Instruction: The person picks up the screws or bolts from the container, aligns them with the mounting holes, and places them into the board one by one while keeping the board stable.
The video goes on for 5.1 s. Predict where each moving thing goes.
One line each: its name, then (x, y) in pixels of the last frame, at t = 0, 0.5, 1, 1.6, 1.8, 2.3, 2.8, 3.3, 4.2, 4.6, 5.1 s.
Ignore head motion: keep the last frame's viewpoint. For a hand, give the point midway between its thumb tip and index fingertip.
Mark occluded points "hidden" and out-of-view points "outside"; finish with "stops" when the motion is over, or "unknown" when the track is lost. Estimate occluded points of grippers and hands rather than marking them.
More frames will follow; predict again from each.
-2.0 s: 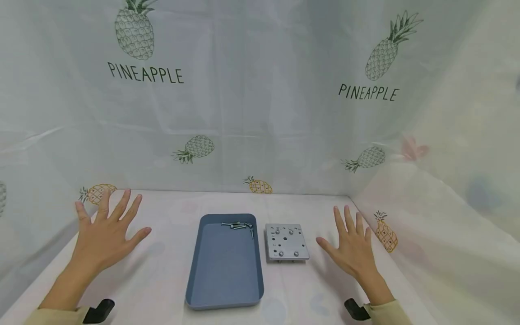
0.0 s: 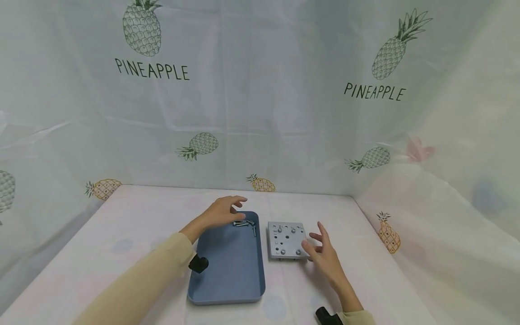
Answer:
silver screw: (254, 230) (254, 230) (254, 230) (255, 232) (254, 232) (255, 233) (253, 230) (252, 228) (281, 216) (293, 218) (300, 223)
left hand: (246, 210) (252, 224) (253, 228) (254, 233) (254, 234) (254, 234) (253, 228) (253, 226) (283, 214) (295, 217) (303, 222)
right hand: (313, 235) (309, 241) (305, 248) stops

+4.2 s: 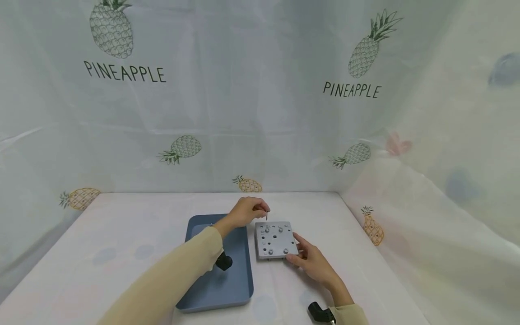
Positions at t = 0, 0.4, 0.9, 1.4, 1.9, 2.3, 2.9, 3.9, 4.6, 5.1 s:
silver screw: (266, 217) (278, 218) (286, 222) stops
left hand: (268, 215) (281, 216) (288, 221) (289, 224) (281, 216) (252, 207) (241, 225) (239, 231) (237, 230) (240, 226)

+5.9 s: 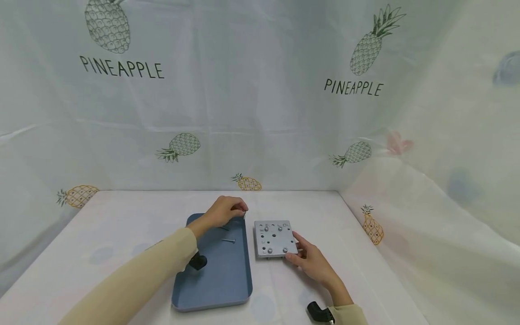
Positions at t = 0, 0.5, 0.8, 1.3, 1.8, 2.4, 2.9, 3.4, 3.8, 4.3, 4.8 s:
silver screw: (244, 215) (256, 213) (263, 213) (270, 217) (272, 222) stops
silver screw: (228, 241) (228, 241) (228, 241) (228, 241) (228, 241) (228, 241) (228, 241) (228, 241) (230, 237) (231, 238) (234, 231)
left hand: (245, 214) (257, 212) (265, 212) (273, 215) (275, 221) (276, 224) (255, 218) (233, 235) (234, 241) (232, 240) (235, 233)

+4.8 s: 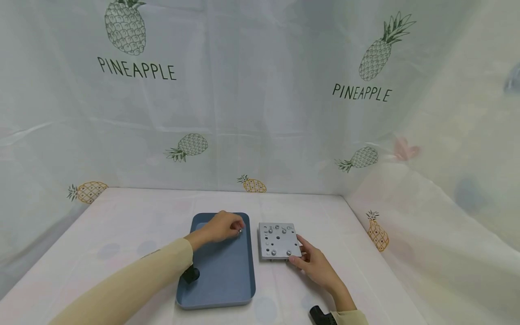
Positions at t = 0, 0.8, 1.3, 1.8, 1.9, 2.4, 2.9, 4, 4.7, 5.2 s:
silver screw: (240, 231) (248, 222) (259, 221) (265, 221) (266, 221) (267, 223) (266, 223) (266, 228) stops
left hand: (240, 233) (251, 224) (261, 221) (267, 221) (268, 220) (270, 223) (268, 223) (224, 228) (218, 231) (222, 226)

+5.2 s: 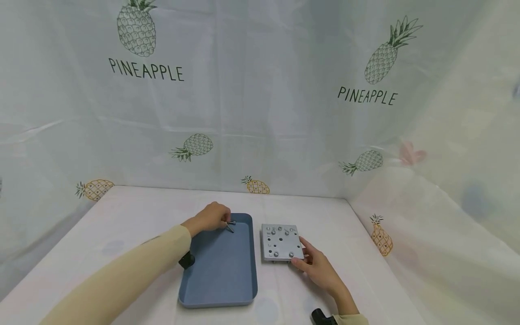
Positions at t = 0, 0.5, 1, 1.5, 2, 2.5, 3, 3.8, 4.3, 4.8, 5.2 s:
silver screw: (229, 228) (234, 226) (243, 225) (260, 227) (269, 232) (269, 235) stops
left hand: (226, 226) (233, 224) (245, 220) (263, 226) (272, 232) (273, 235) (271, 237) (248, 208) (234, 223) (234, 229) (233, 233)

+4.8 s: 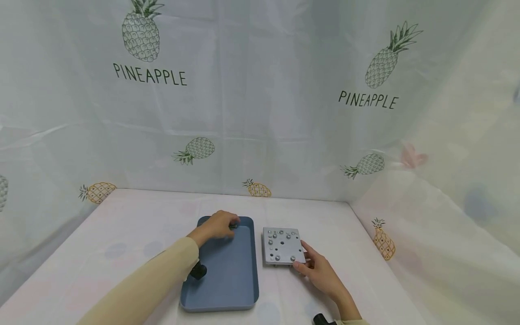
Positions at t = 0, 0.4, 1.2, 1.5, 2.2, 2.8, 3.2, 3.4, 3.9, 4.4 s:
silver screw: (233, 227) (233, 230) (237, 235) (240, 232) (251, 228) (263, 239) (271, 247) (272, 250) stops
left hand: (236, 232) (235, 236) (236, 237) (238, 235) (251, 231) (264, 241) (272, 251) (274, 253) (274, 257) (257, 231)

